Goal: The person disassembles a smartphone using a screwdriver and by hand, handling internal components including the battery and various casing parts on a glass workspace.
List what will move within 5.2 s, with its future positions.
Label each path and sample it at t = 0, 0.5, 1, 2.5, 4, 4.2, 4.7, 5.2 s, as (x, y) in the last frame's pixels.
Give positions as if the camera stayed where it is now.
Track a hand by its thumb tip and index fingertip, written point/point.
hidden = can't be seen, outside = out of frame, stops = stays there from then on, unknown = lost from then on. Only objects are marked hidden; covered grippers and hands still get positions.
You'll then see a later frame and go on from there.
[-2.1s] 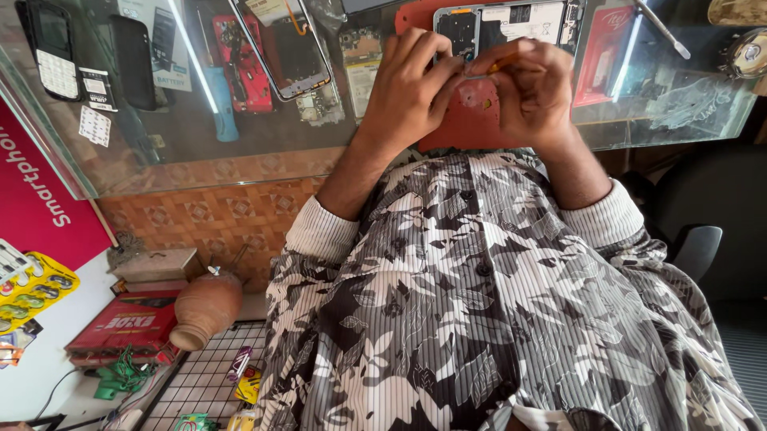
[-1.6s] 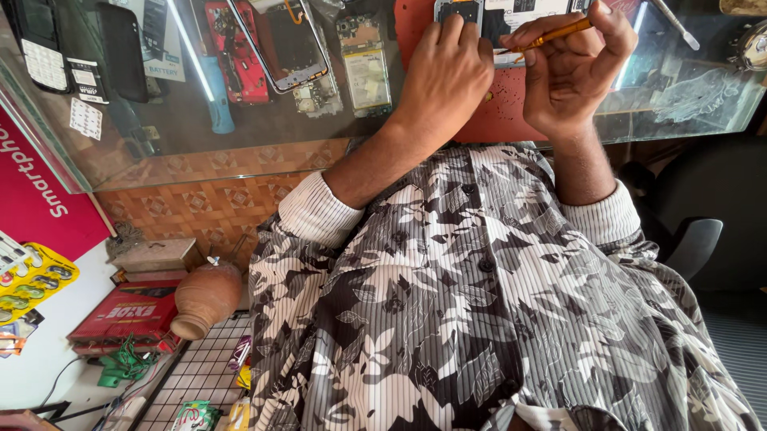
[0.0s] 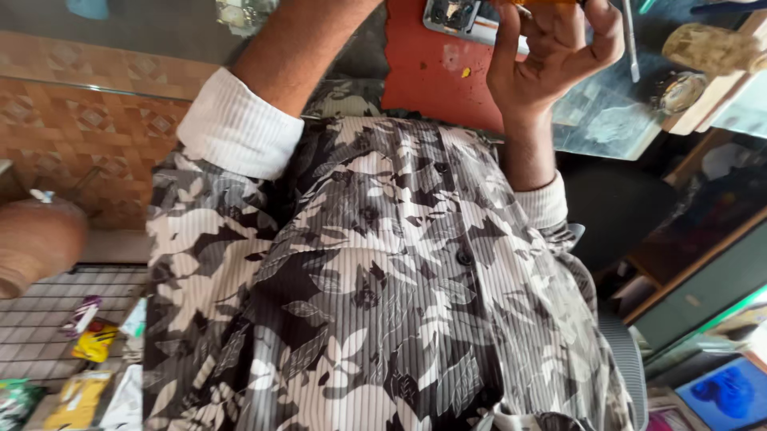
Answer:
orange precision screwdriver: (545, 2) outside outside outside outside outside outside outside
right hand: (515, 14)/(612, 15) (541, 1)/(632, 4) outside outside outside outside outside outside

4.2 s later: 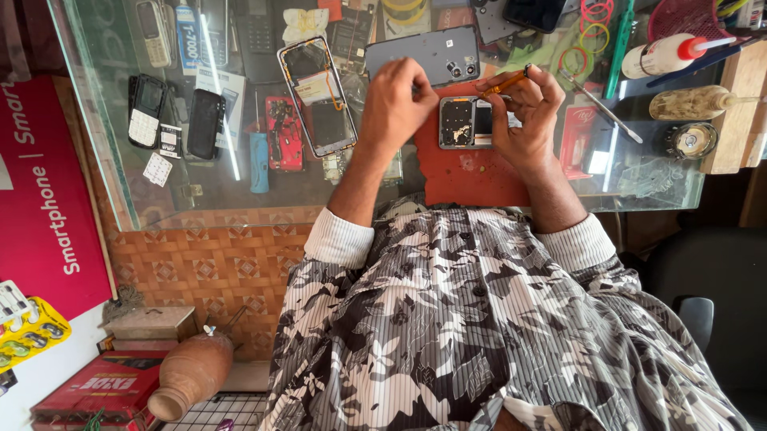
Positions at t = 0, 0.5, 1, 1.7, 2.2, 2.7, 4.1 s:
orange precision screwdriver: (507, 83) (483, 104) (485, 90) (475, 96) (487, 93) (490, 93) (495, 85)
left hand: (429, 87)/(421, 83) (417, 70)/(415, 61) (383, 98)/(364, 48) (394, 96)/(384, 30) (397, 82)/(388, 46) (422, 93)/(421, 75) (431, 65)/(429, 59)
right hand: (493, 97)/(529, 67) (467, 99)/(480, 87) (472, 97)/(490, 79) (474, 101)/(488, 85) (477, 96)/(496, 75) (482, 99)/(499, 77) (482, 98)/(524, 72)

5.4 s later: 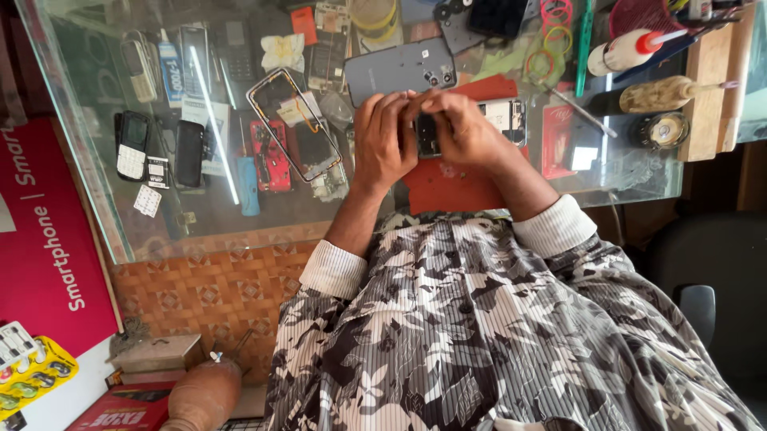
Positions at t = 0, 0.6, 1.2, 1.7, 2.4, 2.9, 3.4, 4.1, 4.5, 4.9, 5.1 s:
orange precision screwdriver: (430, 103) (443, 104) (440, 89) (476, 70) (502, 109) (466, 105) (441, 102) (436, 103) (438, 94) stops
left hand: (405, 116)/(403, 94) (413, 118)/(417, 103) (425, 110)/(420, 100) (421, 102)/(419, 98) (410, 70)/(405, 65) (391, 88)/(388, 78) (430, 168)/(405, 83) (433, 161)/(411, 79) (438, 163)/(404, 77) stops
right hand: (431, 112)/(428, 98) (447, 107)/(445, 92) (445, 93)/(447, 67) (464, 83)/(486, 49) (483, 117)/(522, 79) (453, 115)/(484, 94) (437, 107)/(454, 97) (427, 107)/(435, 100) (429, 103)/(437, 84) (431, 101)/(442, 79) (428, 100)/(443, 80)

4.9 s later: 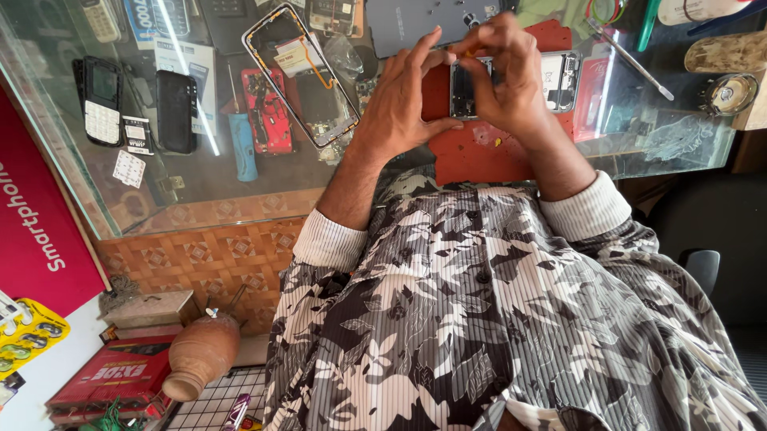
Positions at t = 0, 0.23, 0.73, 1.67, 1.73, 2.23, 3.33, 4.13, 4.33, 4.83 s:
orange precision screwdriver: (476, 50) (474, 48) (475, 94) (572, 76) (572, 71) (566, 67) (563, 62) (558, 59) (552, 63) (549, 62)
grey smartphone back cover: (434, 19) (434, 19) (434, 19) (434, 19) (434, 19) (434, 19) (434, 19) outside stops
left hand: (461, 131)/(433, 30) (463, 133)/(435, 28) (462, 131)/(435, 30) (450, 75)/(445, 49) (440, 66)/(438, 47) (438, 46)/(429, 51) (449, 51)/(443, 53) (419, 9)/outside (398, 6)/outside (427, 7)/(424, 1)
right hand: (464, 61)/(484, 33) (460, 59)/(485, 35) (473, 76)/(470, 43) (546, 83)/(552, 71) (546, 80)/(550, 70) (540, 77)/(543, 66) (538, 70)/(542, 61) (532, 70)/(538, 57) (528, 72)/(534, 59) (525, 72)/(531, 59)

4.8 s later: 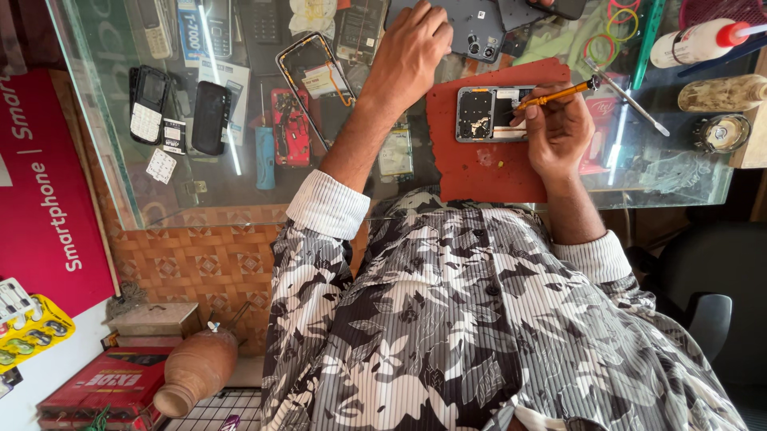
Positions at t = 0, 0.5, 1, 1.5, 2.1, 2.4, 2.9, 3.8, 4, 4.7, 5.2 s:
orange precision screwdriver: (555, 96) (557, 99) (525, 95) (500, 98) (484, 111) (482, 107) (479, 109) (476, 111) (460, 147) (502, 98) (513, 100)
grey smartphone back cover: (447, 24) (447, 26) (429, 49) (423, 58) stops
left hand: (445, 43)/(442, 37) (447, 38)/outside (436, 76)/(430, 24) (461, 138)/(445, 72) (468, 149)/(457, 75) (470, 150)/(456, 75) (469, 151)/(453, 72) (471, 154)/(453, 73) (463, 149)/(455, 77) (477, 162)/(464, 85) (465, 127)/(463, 114)
right hand: (532, 104)/(538, 92) (534, 103)/(539, 93) (506, 104)/(555, 69) (488, 111)/(521, 96) (477, 113)/(496, 104) (470, 108)/(484, 96) (477, 115)/(486, 98) (482, 121)/(482, 90) (483, 129)/(462, 100) (493, 113)/(507, 97) (493, 114)/(541, 84)

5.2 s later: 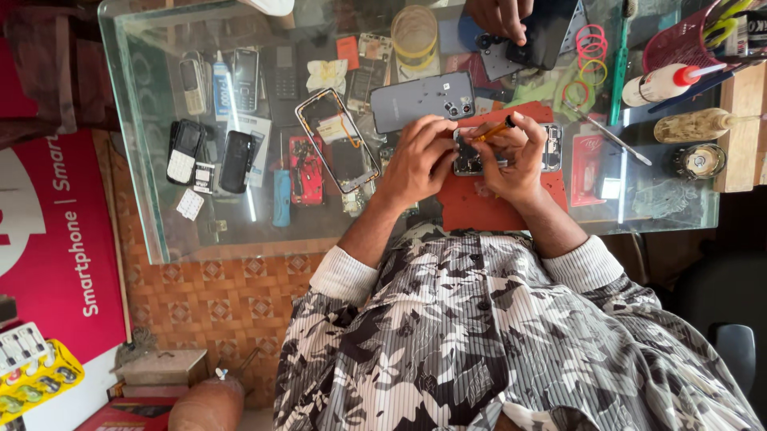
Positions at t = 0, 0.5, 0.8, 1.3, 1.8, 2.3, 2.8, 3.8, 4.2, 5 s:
orange precision screwdriver: (494, 131) (495, 127) (499, 125) (504, 124) (500, 126) (500, 129) (485, 141) (467, 151) (465, 158) (471, 143)
left hand: (455, 157)/(452, 146) (444, 157)/(444, 154) (445, 148)/(441, 147) (446, 152)/(441, 145) (451, 154)/(441, 129) (443, 137)/(435, 131) (412, 102)/(414, 89) (397, 92)/(398, 81) (407, 97)/(408, 88) (416, 100)/(416, 93)
right hand: (479, 145)/(514, 115) (481, 139)/(523, 108) (485, 136)/(526, 106) (486, 136)/(530, 106) (484, 137)/(526, 105) (485, 141)/(523, 111) (475, 152)/(501, 128) (468, 155)/(471, 144) (461, 159)/(469, 147) (469, 153)/(477, 135)

